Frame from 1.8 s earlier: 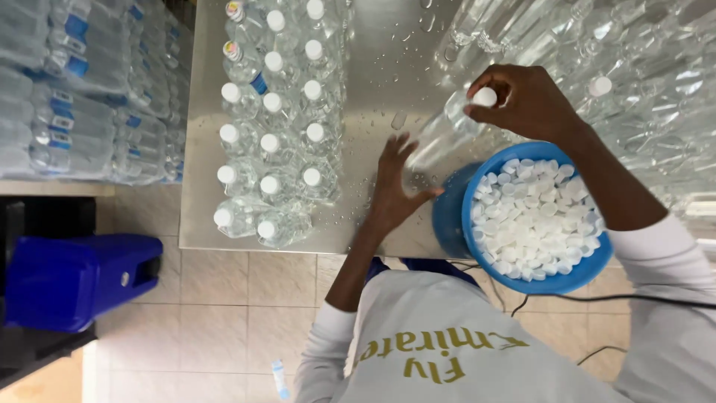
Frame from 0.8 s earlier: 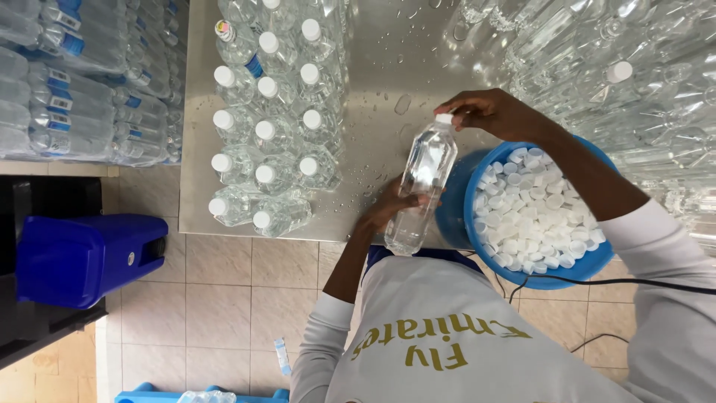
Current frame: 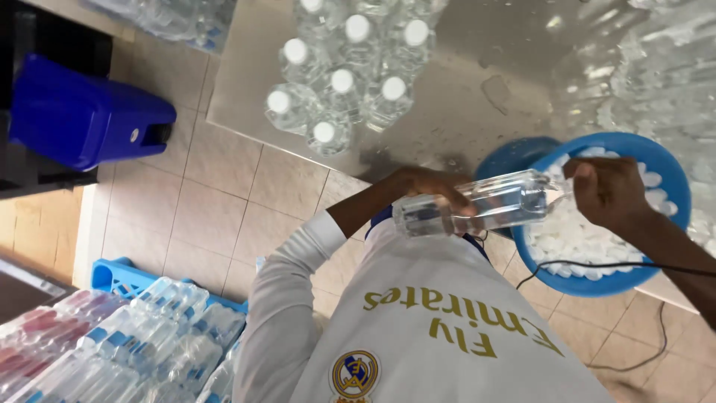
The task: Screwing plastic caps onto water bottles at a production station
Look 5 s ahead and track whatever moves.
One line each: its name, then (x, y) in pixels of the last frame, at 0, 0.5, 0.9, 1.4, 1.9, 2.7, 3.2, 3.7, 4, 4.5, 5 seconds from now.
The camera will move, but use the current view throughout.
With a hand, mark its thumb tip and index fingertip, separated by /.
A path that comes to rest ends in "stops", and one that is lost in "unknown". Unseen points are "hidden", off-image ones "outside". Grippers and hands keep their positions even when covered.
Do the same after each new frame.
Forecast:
clear water bottle with white cap: (475, 205) (462, 163) (375, 160) (370, 144) stops
clear water bottle with white cap: hidden hidden hidden outside outside (513, 153) (508, 148) (511, 166) (529, 165) (534, 185) (543, 182)
left hand: (471, 215)/(494, 213) (462, 184)/(450, 139) (378, 186)/(358, 171) (386, 181)/(387, 171) (461, 177)/(463, 173) (540, 143)/(528, 128) (520, 140)/(527, 131) (499, 175)/(531, 163) (540, 188)/(549, 138) (517, 202)/(549, 178) (533, 201)/(567, 164)
right hand: (582, 169)/(583, 189) (502, 151)/(501, 140) (367, 160)/(376, 146) outside outside (586, 82)/(584, 69) (579, 82)/(566, 65) (604, 131)/(600, 124) (610, 128)/(633, 164) (623, 190)/(638, 155) (652, 155)/(643, 156)

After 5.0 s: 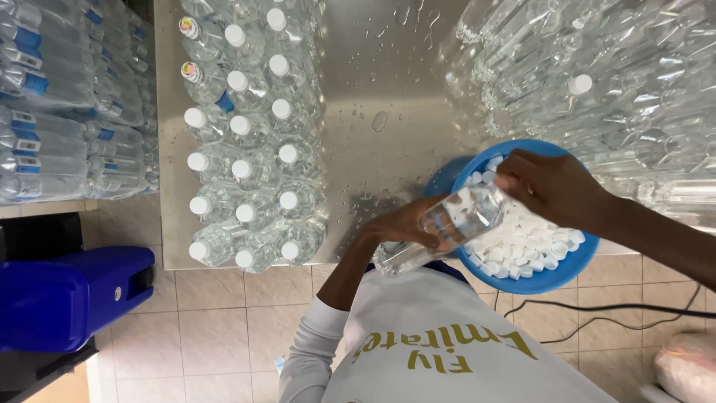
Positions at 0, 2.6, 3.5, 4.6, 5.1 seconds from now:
clear water bottle with white cap: (442, 229) outside stops
clear water bottle with white cap: hidden hidden (467, 146) (402, 184) (417, 215)
left hand: (442, 248)/(463, 200) (404, 205)/(401, 188) (459, 199)/(450, 125) (413, 189)/(408, 169) (416, 239)/(431, 195)
right hand: (504, 183)/(503, 181) outside (495, 156)/(504, 131) (437, 119)/(418, 105) (467, 169)/(466, 150)

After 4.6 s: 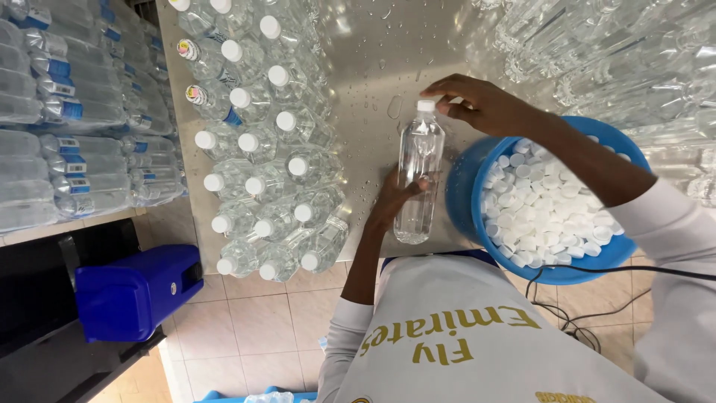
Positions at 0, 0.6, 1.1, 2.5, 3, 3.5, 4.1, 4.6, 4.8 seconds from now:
clear water bottle with white cap: (418, 175) (436, 208) (447, 220) outside outside stops
left hand: (427, 183)/(423, 160) (432, 236)/(447, 188) (441, 244)/(463, 208) (428, 206)/(411, 172) (477, 190)/(482, 173) (526, 166)/(501, 140) (553, 153)/(502, 154) (566, 144)/(517, 138) (548, 151)/(506, 143)
right hand: (447, 108)/(425, 95) (480, 165)/(478, 143) (491, 155)/(516, 172) outside (556, 185)/(559, 170) (581, 208)/(589, 193) (556, 209)/(569, 182) (565, 204)/(574, 180) (562, 207)/(568, 184)

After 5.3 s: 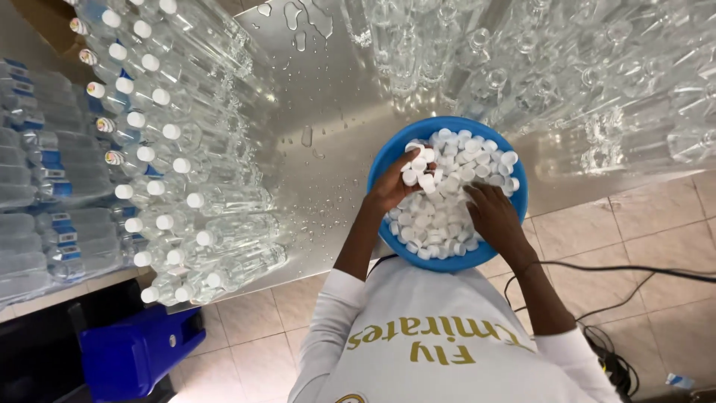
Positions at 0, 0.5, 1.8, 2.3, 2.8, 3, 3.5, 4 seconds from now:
handful of white caps: (418, 169) (427, 186) (422, 196) (413, 183) (421, 190) (422, 198) (421, 200) (415, 202)
white bottle cap: hidden (439, 172) (403, 25) stops
white bottle cap: hidden hidden hidden hidden hidden (440, 166) outside outside
left hand: (420, 148)/(432, 152) (433, 171)/(441, 168) (421, 183)/(428, 172) (412, 170)/(420, 165) (422, 176)/(433, 175) (427, 178)/(439, 172) (415, 180)/(429, 172) (409, 182)/(423, 175)
right hand: (469, 203)/(463, 187) (436, 173)/(439, 157) (396, 23)/(402, 31) (398, 39)/(403, 30) (424, 174)/(412, 161) (439, 174)/(434, 164) (382, 8)/outside outside/(377, 2)

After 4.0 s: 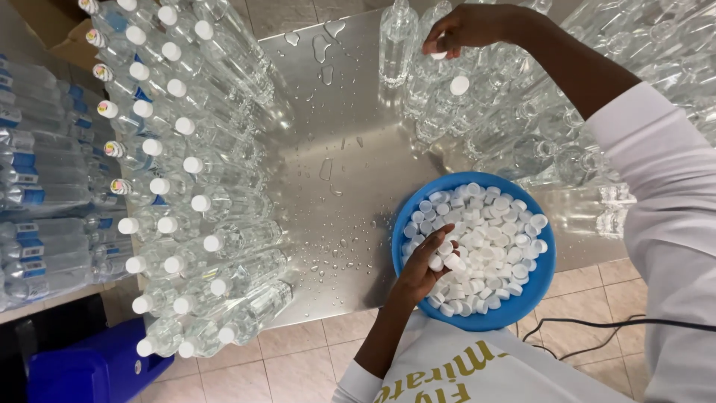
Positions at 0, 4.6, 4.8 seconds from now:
handful of white caps: (445, 255) (427, 255) (426, 244)
left hand: (443, 236)/(453, 227) (424, 235)/(432, 230) (428, 227)/(428, 231)
right hand: (423, 51)/(427, 53) (408, 59)/(417, 26) (440, 223)/(416, 194)

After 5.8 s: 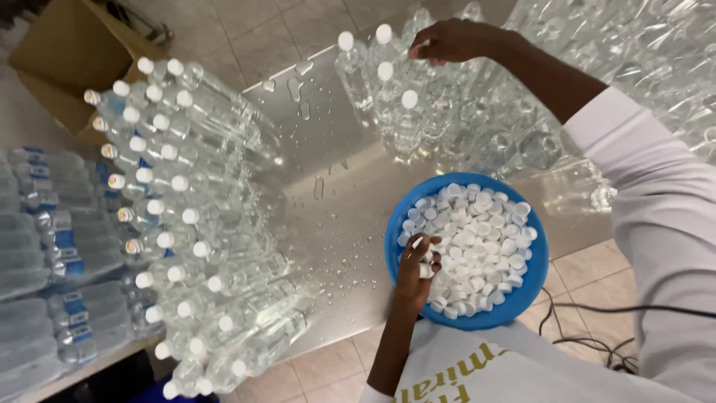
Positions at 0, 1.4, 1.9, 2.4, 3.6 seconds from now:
handful of white caps: (426, 259) (437, 243) (423, 274) (426, 263) (435, 253)
white bottle cap: hidden (442, 196) (441, 84) stops
left hand: (425, 239)/(425, 238) (436, 219)/(457, 218) (409, 237)/(422, 262) (411, 235)/(428, 249) (436, 234)/(445, 229)
right hand: (410, 59)/(412, 56) (449, 207)/(431, 190) (436, 102)/(433, 85) (440, 81)/(437, 85) (460, 66)/(461, 44)

